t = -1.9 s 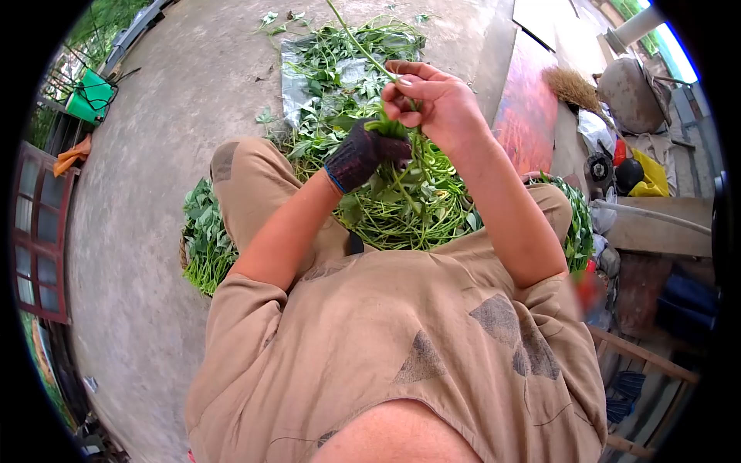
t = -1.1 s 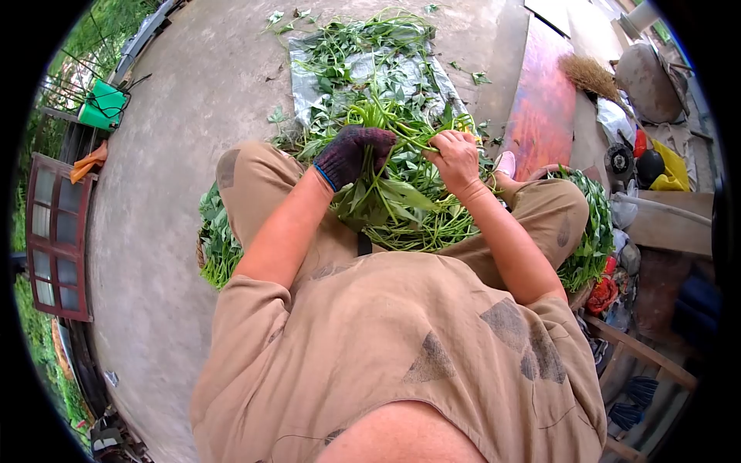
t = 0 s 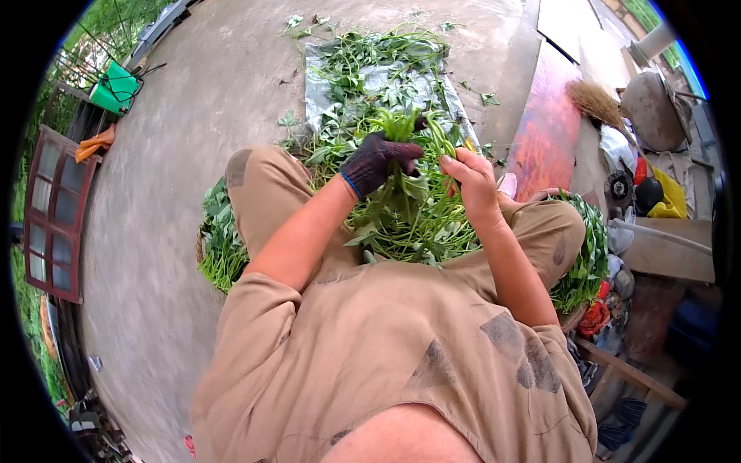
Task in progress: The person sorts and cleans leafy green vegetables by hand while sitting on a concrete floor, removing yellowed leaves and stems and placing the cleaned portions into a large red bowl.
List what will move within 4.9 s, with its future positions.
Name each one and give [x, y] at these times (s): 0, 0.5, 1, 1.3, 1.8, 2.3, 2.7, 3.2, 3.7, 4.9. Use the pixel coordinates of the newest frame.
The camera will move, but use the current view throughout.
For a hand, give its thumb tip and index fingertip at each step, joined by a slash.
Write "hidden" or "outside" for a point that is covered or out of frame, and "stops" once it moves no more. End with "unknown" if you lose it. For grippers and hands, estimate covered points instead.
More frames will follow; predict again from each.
bunch of leafy green stalks: [396, 164] [400, 160] [381, 160] [392, 170] [383, 175] [391, 172] [383, 174] [394, 175] [394, 174] [387, 179]
left hand: [418, 151]/[420, 145] [417, 151]/[421, 147] [398, 132]/[394, 139] [406, 154]/[411, 157] [391, 149]/[400, 150] [412, 163]/[417, 163] [407, 155]/[401, 163] [413, 161]/[416, 162] [412, 159]/[416, 160] [406, 168]/[416, 174]
right hand: [446, 159]/[444, 172] [425, 161]/[423, 173] [424, 164]/[423, 176] [420, 160]/[428, 168] [435, 183]/[439, 163] [431, 174]/[435, 173] [441, 169]/[450, 170] [436, 164]/[435, 154] [440, 174]/[443, 171] [444, 181]/[447, 174]

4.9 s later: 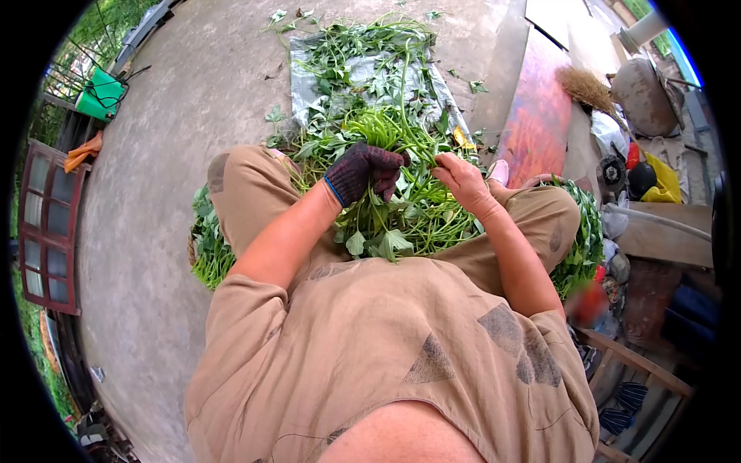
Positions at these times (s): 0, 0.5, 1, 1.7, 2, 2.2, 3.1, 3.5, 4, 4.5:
bunch of leafy green stalks: [377, 171] [304, 129] [393, 165] [387, 171] [362, 162] [339, 153] [385, 181] [381, 176] [378, 178] [399, 195]
left hand: [396, 159]/[406, 165] [283, 96]/[293, 95] [403, 145]/[412, 143] [405, 158]/[407, 160] [383, 141]/[373, 149] [350, 117]/[344, 130] [401, 156]/[402, 163] [397, 151]/[400, 153] [398, 155]/[396, 162] [417, 182]/[421, 181]
right hand: [435, 171]/[438, 163] [527, 124]/[524, 133] [421, 138]/[429, 146] [427, 171]/[430, 173] [444, 170]/[448, 180] [476, 158]/[476, 170] [426, 179]/[429, 175] [448, 159]/[438, 167] [439, 163]/[436, 174] [438, 157]/[436, 161]

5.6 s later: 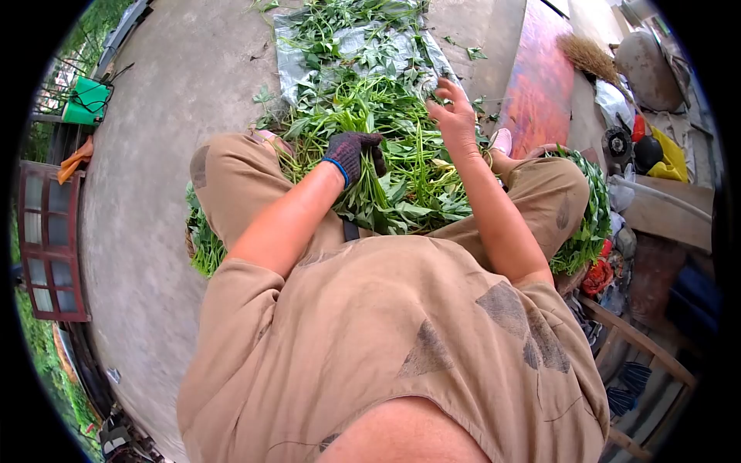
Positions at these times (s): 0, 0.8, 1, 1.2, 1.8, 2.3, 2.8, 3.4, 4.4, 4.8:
bunch of leafy green stalks: [364, 160] [376, 162] [356, 149] [396, 171] [402, 179] [395, 175] [380, 173] [388, 176] [395, 183] [358, 172]
long green vine stem: hidden hidden hidden hidden hidden hidden hidden hidden [433, 136] [466, 114]
left hand: [378, 135]/[380, 138] [390, 139]/[393, 142] [367, 119]/[373, 122] [414, 154]/[419, 155] [424, 167]/[427, 163] [413, 162]/[411, 166] [399, 165]/[398, 168] [411, 172]/[407, 170] [410, 192]/[401, 191] [376, 176]/[378, 160]
right hand: [428, 104]/[435, 87] [420, 160]/[425, 160] [454, 148]/[455, 154] [426, 150]/[428, 155] [438, 135]/[436, 140] [423, 151]/[430, 152] [422, 161]/[418, 157] [424, 140]/[421, 144] [425, 146]/[431, 140] [466, 122]/[473, 121]

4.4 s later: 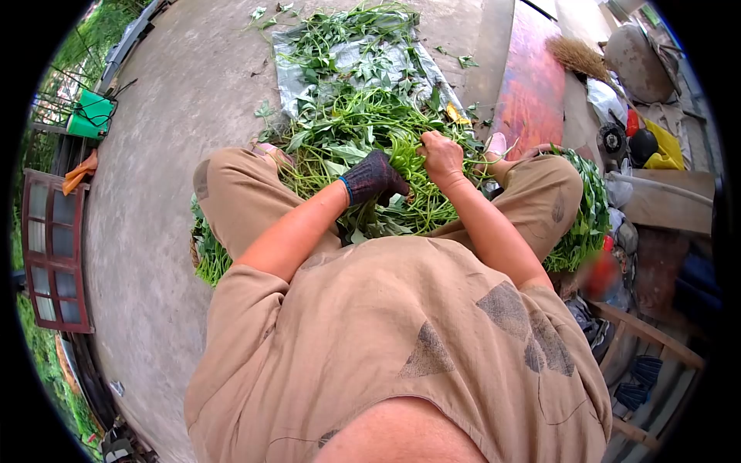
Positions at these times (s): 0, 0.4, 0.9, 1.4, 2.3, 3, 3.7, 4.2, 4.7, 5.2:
bunch of leafy green stalks: [391, 183] [356, 172] [231, 136] [242, 135] [421, 150] [549, 262] [568, 245] hidden hidden hidden
long green vine stem: [426, 139] [456, 117] [409, 77] hidden hidden hidden hidden hidden hidden hidden
left hand: [406, 191]/[397, 190] [373, 175]/[373, 160] [211, 109]/[211, 111] [232, 107]/[233, 110] [443, 127]/[442, 102] [423, 116]/[425, 121] [373, 160]/[372, 149] [359, 180]/[363, 178] [365, 190]/[367, 185] [364, 200]/[362, 199]
right hand: [419, 149]/[424, 143] [458, 124]/[464, 123] [446, 99]/[445, 96] [389, 221]/[391, 213] [389, 176]/[391, 146] [568, 264]/[565, 255] [532, 251]/[525, 272] [438, 159]/[448, 161] [481, 116]/[484, 124] [554, 256]/[542, 258]

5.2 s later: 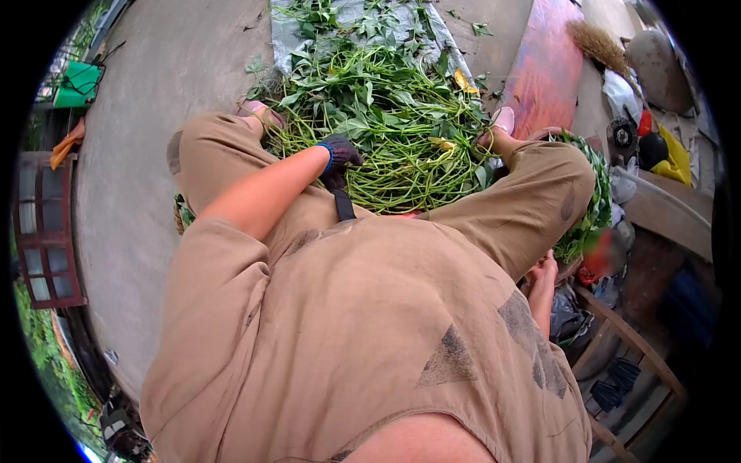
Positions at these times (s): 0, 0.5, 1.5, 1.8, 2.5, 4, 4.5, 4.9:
small bunch of leafy green stalks: hidden hidden [390, 103] [466, 83] [410, 81] [243, 70] [367, 84] [384, 104]
long green vine stem: hidden hidden hidden hidden hidden [465, 60] [396, 78] [429, 98]
left hand: [357, 169]/[355, 167] [392, 129]/[399, 120] [381, 109]/[374, 83] [474, 101]/[468, 74] [394, 29]/[421, 51] [194, 51]/[211, 45] [369, 78]/[386, 71] [393, 69]/[403, 72]
right hand: [552, 247]/[540, 247] [614, 115]/[606, 116] [482, 127]/[476, 122] [507, 63]/[488, 58] [482, 92]/[466, 82] [469, 64]/[472, 66] [389, 85]/[394, 77] [433, 100]/[428, 101]

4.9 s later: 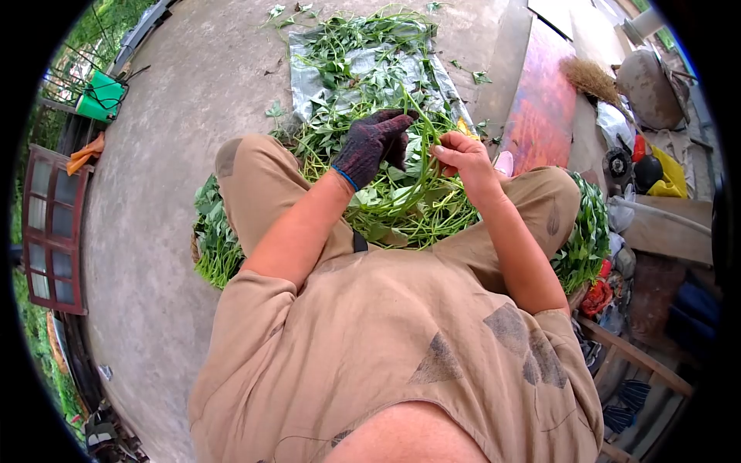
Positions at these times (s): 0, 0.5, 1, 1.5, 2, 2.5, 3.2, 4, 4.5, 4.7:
small bunch of leafy green stalks: [396, 150] [398, 153] [377, 155] [398, 173] [349, 146] [408, 182] [368, 173] [407, 186] [289, 100] [330, 120]
long green vine stem: [433, 145] [438, 158] [440, 165] [430, 173] [459, 171] [428, 181] [446, 176] [437, 170] hidden hidden
left hand: [404, 121]/[412, 123] [412, 127]/[419, 132] [391, 123]/[393, 127] [413, 144]/[417, 150] [358, 116]/[358, 125] [418, 159]/[415, 165] [383, 141]/[381, 150] [426, 176]/[422, 185] [255, 70]/[274, 53] [291, 81]/[314, 78]
right hand: [437, 147]/[433, 148] [441, 159]/[433, 165] [444, 168]/[435, 166] [432, 169]/[432, 176] [457, 166]/[455, 169] [421, 177]/[425, 181] [447, 159]/[445, 143] [444, 169]/[446, 171] [407, 174]/[420, 180] [381, 242]/[380, 238]

